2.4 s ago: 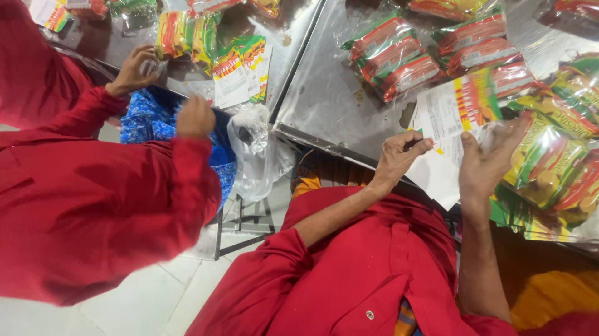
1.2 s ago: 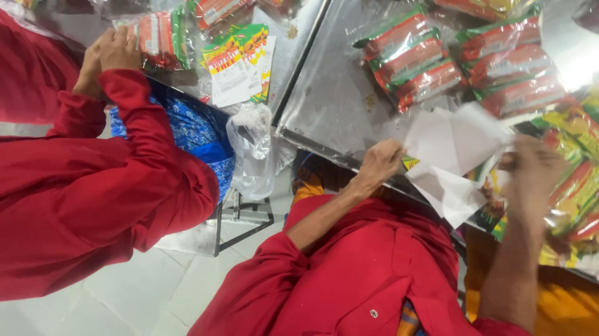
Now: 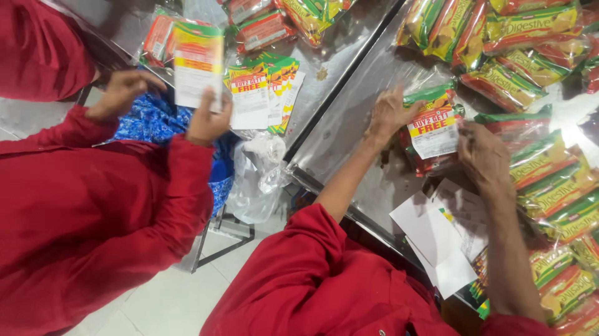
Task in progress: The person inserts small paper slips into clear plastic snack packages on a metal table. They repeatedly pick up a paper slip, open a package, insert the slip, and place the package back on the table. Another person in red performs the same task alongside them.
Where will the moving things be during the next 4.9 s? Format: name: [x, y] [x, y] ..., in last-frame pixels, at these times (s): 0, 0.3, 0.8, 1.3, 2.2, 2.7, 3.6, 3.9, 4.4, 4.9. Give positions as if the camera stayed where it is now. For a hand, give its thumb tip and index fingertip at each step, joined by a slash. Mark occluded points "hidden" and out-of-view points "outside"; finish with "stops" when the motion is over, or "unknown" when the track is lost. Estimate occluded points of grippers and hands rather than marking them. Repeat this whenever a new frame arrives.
red and green biscuit multipack: [431, 131] [417, 156] [393, 101] hidden hidden hidden hidden hidden hidden hidden
red and green biscuit multipack: [519, 131] [519, 131] [519, 129] [508, 136] [342, 126] [349, 126] [348, 115] stops
red and green biscuit multipack: hidden hidden hidden hidden [479, 144] [416, 148] stops
printed promotional label: [432, 126] [422, 156] [398, 98] hidden hidden hidden hidden hidden hidden hidden
white backing paper: [426, 227] [426, 227] [426, 227] [426, 227] [426, 227] [426, 227] [375, 196] [371, 209] stops
white paper slip: hidden hidden hidden hidden hidden hidden [429, 241] [454, 239] [477, 240] [448, 257]
left hand: [429, 101]/[406, 86] [424, 148]/[402, 127] [368, 89]/[354, 80] [443, 123]/[437, 129] [377, 140]/[379, 117] [349, 139]/[333, 117] [351, 184]/[370, 170] [404, 230]/[412, 200] [415, 194]/[416, 194] [420, 196]/[423, 179]
right hand: [457, 138]/[463, 131] [436, 139]/[458, 122] [497, 144]/[496, 137] [562, 195]/[591, 192] [460, 152]/[497, 142] [430, 188]/[444, 175] [432, 257]/[462, 243] [467, 247]/[469, 245] [496, 246]/[494, 240] [466, 210]/[470, 205]

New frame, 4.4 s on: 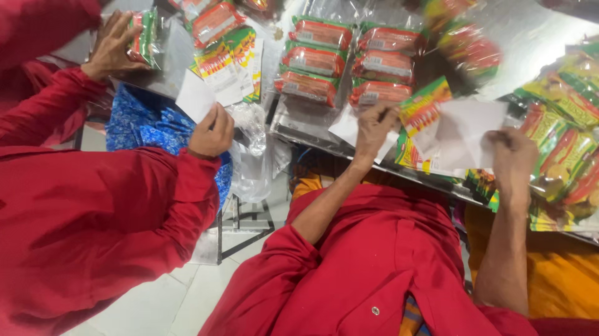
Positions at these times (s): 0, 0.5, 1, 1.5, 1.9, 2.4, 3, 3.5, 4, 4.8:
red and green biscuit multipack: [386, 65] [386, 65] [386, 65] [386, 65] [386, 65] [386, 65] [397, 68] [384, 85] hidden hidden
printed promotional label: [426, 114] [430, 106] [430, 114] [398, 128] [507, 103] [389, 61] [402, 67] [391, 87] hidden hidden
white paper slip: [470, 133] [439, 146] [439, 146] [439, 146] [439, 146] [439, 146] hidden hidden hidden hidden
white backing paper: hidden hidden hidden hidden [389, 129] [376, 143] stops
left hand: [398, 111]/[400, 112] [399, 105]/[398, 90] [406, 139]/[412, 137] [415, 150]/[416, 143] [357, 135]/[350, 139] [363, 98]/[363, 88] [392, 67]/[370, 61] [365, 73]/[358, 65] outside [340, 80]/[325, 56]
right hand: [493, 137]/[490, 133] [447, 104]/[450, 98] [463, 110]/[486, 95] [426, 145]/[427, 139] [573, 100]/[558, 100] [419, 79]/[416, 76] [408, 98]/[417, 76] [418, 112]/[421, 93] [443, 111]/[443, 104] [421, 86]/[427, 77]

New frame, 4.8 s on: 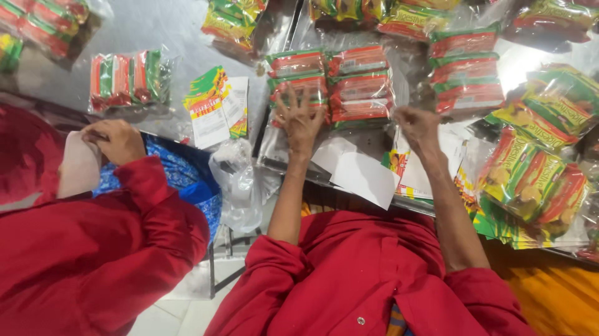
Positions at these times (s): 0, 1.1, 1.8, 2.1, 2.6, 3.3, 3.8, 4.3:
red and green biscuit multipack: [298, 84] [242, 75] stops
printed promotional label: hidden hidden [411, 169] [423, 157] [427, 134] [396, 154] [393, 150] [382, 151]
white backing paper: [365, 179] [365, 179] [347, 146] [342, 144] stops
left hand: [323, 110]/[306, 88] [345, 118]/[336, 95] [333, 142]/[324, 126] [369, 156]/[362, 139] [408, 179]/[408, 183] [396, 171]/[399, 168] [397, 171]/[397, 165] [394, 170]/[395, 170]
right hand: [401, 112]/[406, 104] [434, 161]/[449, 135] [396, 161]/[395, 143] [444, 136]/[445, 133] [460, 134]/[466, 137] [414, 166]/[409, 163] [407, 164]/[406, 163] [398, 175]/[398, 164]

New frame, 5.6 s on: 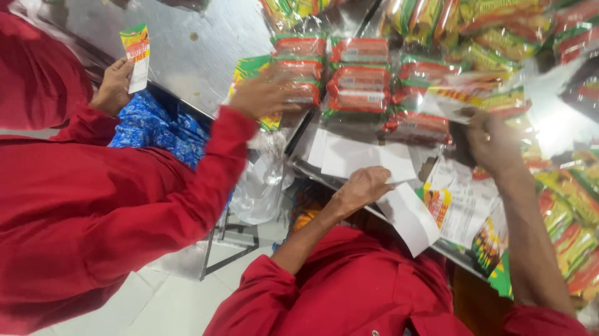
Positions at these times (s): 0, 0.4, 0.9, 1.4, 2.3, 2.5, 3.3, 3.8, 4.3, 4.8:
red and green biscuit multipack: [423, 101] [426, 91] [428, 112] hidden hidden hidden hidden hidden hidden hidden
printed promotional label: [459, 98] [436, 88] [436, 111] hidden hidden hidden hidden hidden hidden hidden
printed promotional label: hidden hidden hidden hidden [437, 211] [471, 193] [458, 180] [426, 193] [414, 184] [412, 183]
white backing paper: [410, 217] [412, 211] [412, 211] [412, 211] [358, 166] stops
left hand: [394, 188]/[385, 181] [437, 109]/[445, 90] [429, 107]/[419, 103] outside [374, 183]/[381, 166] [422, 223]/[417, 203] [423, 209]/[425, 206] [424, 211]/[425, 207] [422, 209]/[422, 207] [417, 207]/[420, 203]
right hand: [472, 121]/[474, 120] [443, 122]/[441, 120] [443, 116]/[449, 113] [491, 150]/[489, 142] [465, 214]/[471, 208] [480, 217]/[479, 215] [443, 219]/[468, 212] [448, 211]/[443, 206] [431, 210]/[431, 207] [425, 211]/[429, 201]

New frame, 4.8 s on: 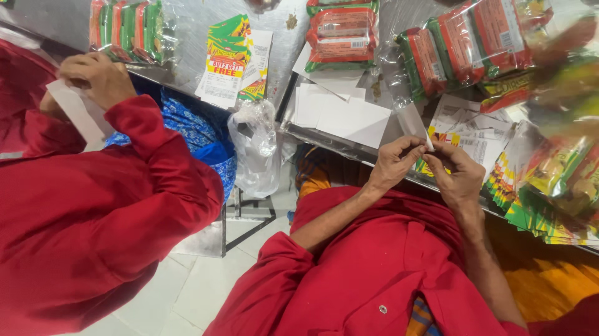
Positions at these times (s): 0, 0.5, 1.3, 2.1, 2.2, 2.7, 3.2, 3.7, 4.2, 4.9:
red and green biscuit multipack: hidden [472, 116] [474, 126] [356, 14] hidden hidden hidden hidden hidden hidden
red and green biscuit multipack: hidden hidden hidden hidden hidden hidden hidden hidden [481, 62] [463, 98]
printed promotional label: [415, 126] [442, 142] [465, 141] [366, 9] hidden hidden hidden hidden hidden hidden
white backing paper: hidden [418, 147] [369, 128] [369, 128] [369, 128] [355, 115] [356, 98] [360, 93] [356, 110] hidden
left hand: [423, 150]/[426, 146] [404, 150]/[405, 148] [455, 139]/[472, 116] [297, 11]/[319, 17] outside [335, 73]/[293, 50] [376, 122]/[368, 100] [362, 121]/[360, 92] [356, 121]/[355, 117] [279, 147]/[269, 146]
right hand: [432, 154]/[435, 142] [472, 146]/[465, 148] [453, 168]/[454, 161] [474, 121]/[481, 106] [466, 123]/[470, 109] [365, 132]/[394, 90] [373, 118]/[378, 86] [382, 116]/[381, 103] [371, 119]/[370, 112] [384, 145]/[382, 137]

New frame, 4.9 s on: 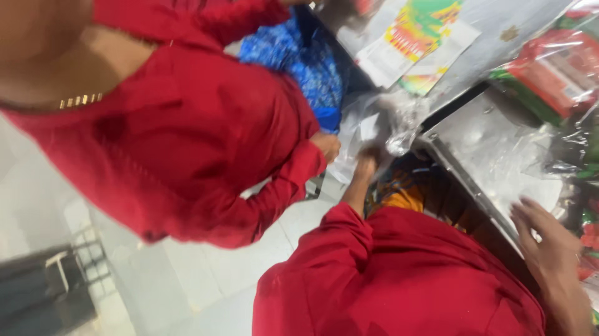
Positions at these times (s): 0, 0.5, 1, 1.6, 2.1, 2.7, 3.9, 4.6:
red and green biscuit multipack: outside outside [534, 186] [530, 176] [534, 181] [546, 190] stops
printed promotional label: outside outside outside outside [567, 267] outside outside outside
left hand: [379, 146]/[369, 138] [364, 127]/[345, 117] [483, 218]/[529, 199] [485, 207]/[509, 184] [501, 252]/[529, 243] [578, 302]/[578, 295] [563, 289]/[561, 285] [453, 151]/[446, 155]
right hand: [515, 216]/[517, 206] outside [562, 239]/outside outside [569, 264]/[586, 258] outside [571, 300]/[588, 296] outside

